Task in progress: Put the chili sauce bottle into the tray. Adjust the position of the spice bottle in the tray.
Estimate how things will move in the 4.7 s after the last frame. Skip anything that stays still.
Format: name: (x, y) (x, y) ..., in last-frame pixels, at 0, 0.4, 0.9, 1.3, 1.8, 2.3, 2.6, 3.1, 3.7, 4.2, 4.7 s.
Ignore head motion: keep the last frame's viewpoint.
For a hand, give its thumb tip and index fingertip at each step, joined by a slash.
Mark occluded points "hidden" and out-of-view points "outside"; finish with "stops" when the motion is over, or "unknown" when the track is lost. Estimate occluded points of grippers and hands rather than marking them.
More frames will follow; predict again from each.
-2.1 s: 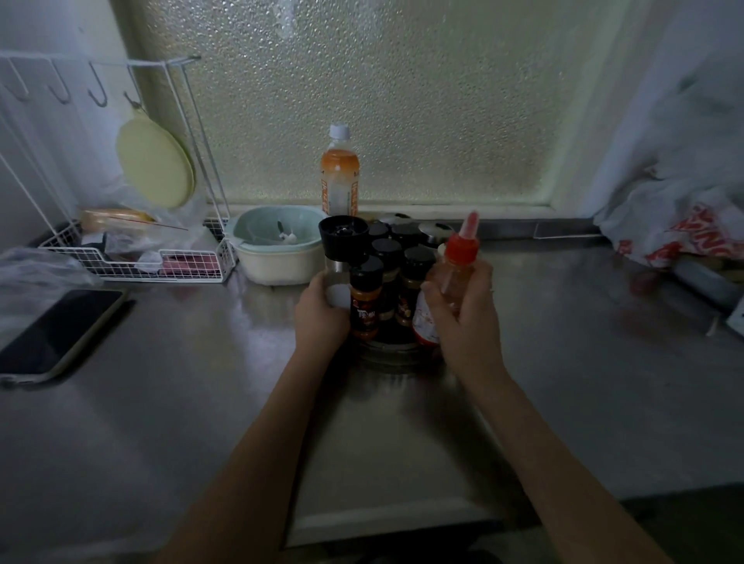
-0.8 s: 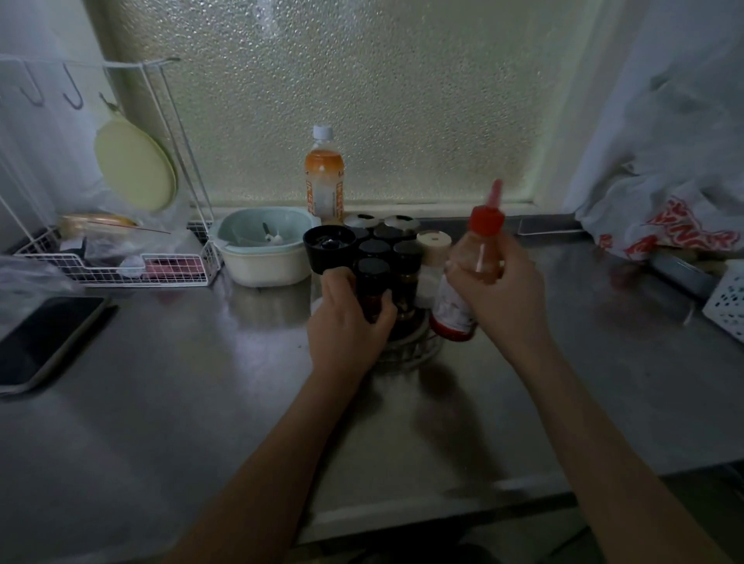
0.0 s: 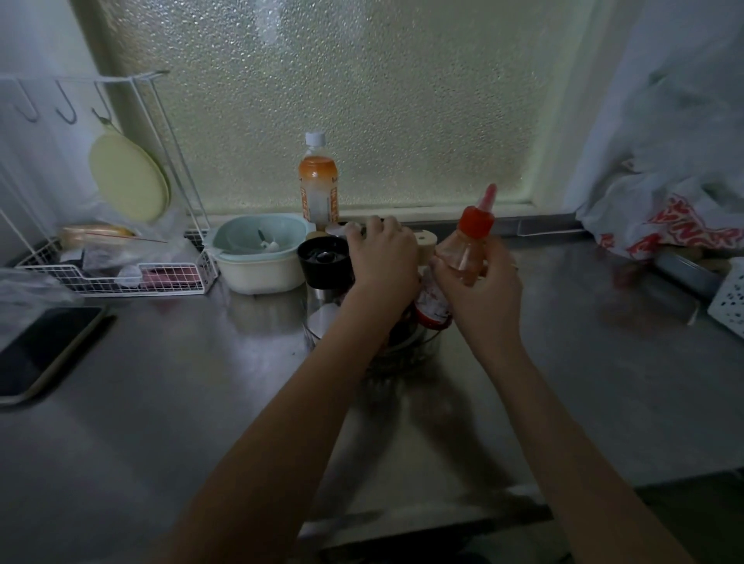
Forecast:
chili sauce bottle with red nozzle cap: (456, 265) (435, 266) (413, 278) (414, 263) (414, 263) (414, 263) (414, 263) (414, 263) (414, 263) (405, 287) (396, 292)
salt grinder with wide black top: (327, 286) (327, 286) (327, 286) (320, 279) (301, 275) (249, 274) (234, 275) (225, 271) (289, 236) (311, 241) (321, 234)
black-capped jar of orange-red spice: (357, 313) (353, 321) (353, 321) (353, 321) (355, 310) (352, 312) (348, 323) (348, 323) (356, 329) (301, 306) (301, 306)
black-capped jar of brown spice: (388, 302) (390, 308) (384, 314) (380, 296) (336, 315) stops
small dark bottle with yellow cap: hidden hidden hidden hidden hidden (314, 281) (326, 290) (332, 301) (340, 306) (324, 267) (324, 267)
left hand: (417, 259)/(398, 230) (396, 288)/(414, 257) (336, 242)/(345, 231) (336, 280)/(297, 247) (330, 274)/(306, 257) (273, 257)/(249, 254) (266, 259)/(244, 250) (262, 255)/(234, 255) (321, 231)/(299, 215) (335, 246)/(317, 224) (337, 243)/(328, 219)
right hand: (433, 258)/(458, 235) (417, 270)/(448, 239) (407, 292)/(432, 266) (379, 311)/(385, 262) (338, 307)/(372, 266) (335, 273)/(359, 253) (314, 239)/(310, 229) (318, 281)/(311, 262) (330, 287)/(328, 256) (402, 241)/(426, 218) (398, 267)/(424, 234)

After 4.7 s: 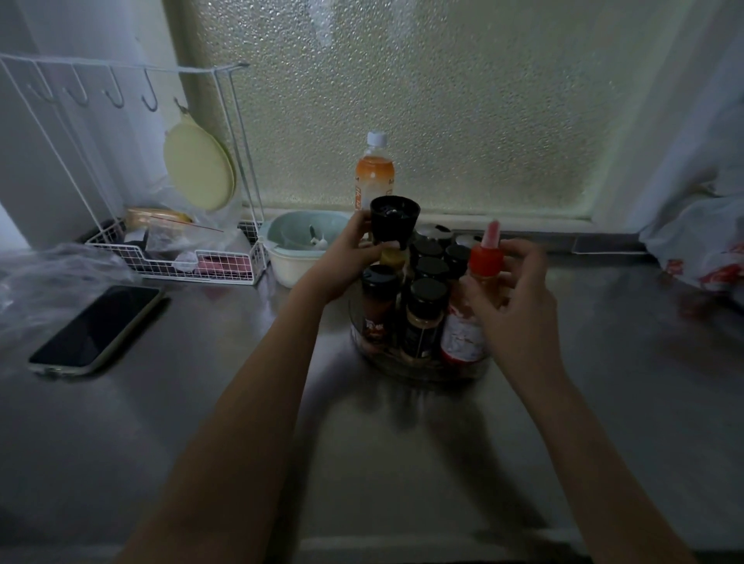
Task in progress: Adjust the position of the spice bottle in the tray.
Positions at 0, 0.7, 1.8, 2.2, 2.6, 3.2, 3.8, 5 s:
chili sauce bottle with red nozzle cap: (472, 307) (478, 309) (491, 236) (370, 256) stops
black-capped jar of orange-red spice: (378, 308) (378, 308) (336, 283) (294, 280) (316, 283) (371, 295) (377, 293) (389, 311)
small dark bottle with yellow cap: (392, 263) (368, 264) (367, 264) (317, 253) (338, 255) (390, 262) (395, 261) (380, 258)
left hand: (393, 247)/(385, 221) (358, 253)/(361, 251) (375, 259)/(338, 248) (330, 252)/(291, 244) (353, 261)/(318, 246) (397, 276)/(362, 251) (410, 273)/(378, 252) (380, 260)/(383, 226)
right hand: (462, 278)/(493, 246) (466, 280)/(500, 255) (522, 171)/(551, 164) (372, 217)/(387, 202) (450, 278)/(450, 304) (397, 332)/(428, 325) (448, 321)/(474, 300) (398, 281)/(400, 267)

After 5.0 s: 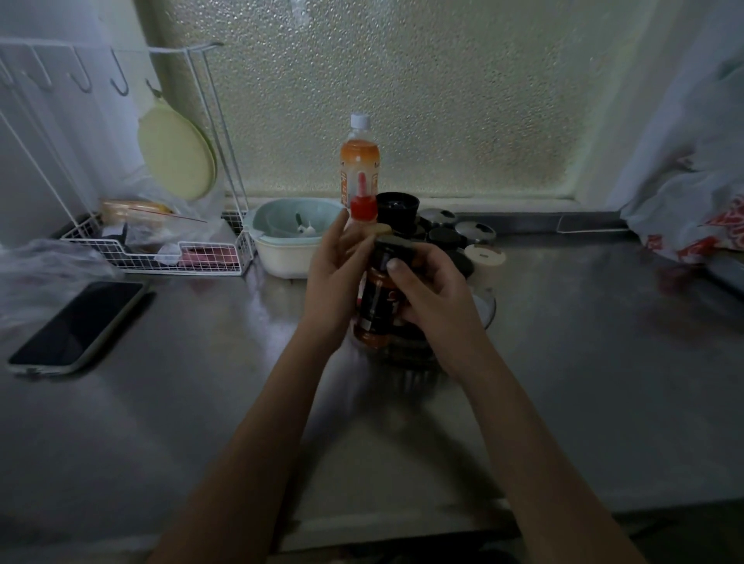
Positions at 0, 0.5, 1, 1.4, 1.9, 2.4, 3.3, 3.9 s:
black-capped jar of orange-red spice: (381, 293) (378, 264) (363, 285) (369, 287) (375, 288) (381, 291) (389, 289) (389, 289)
small dark bottle with yellow cap: (370, 242) (324, 260) (340, 265) (414, 293) (433, 305) (436, 306) (447, 305) (447, 305)
round clear tray: (412, 345) (412, 345) (412, 345) (412, 345) (412, 345) (412, 345) (422, 344) (461, 312)
left hand: (370, 243)/(371, 208) (304, 235)/(297, 219) (331, 240)/(326, 225) (397, 264)/(392, 254) (392, 295)/(370, 256) (388, 285)/(373, 282) (393, 317)/(366, 315) (421, 319)/(414, 311)
right hand: (388, 263)/(390, 250) (361, 251)/(391, 225) (412, 263)/(422, 243) (387, 315)/(406, 282) (411, 317)/(445, 302) (428, 307)/(448, 302) (432, 350)/(459, 353) (462, 316)/(484, 284)

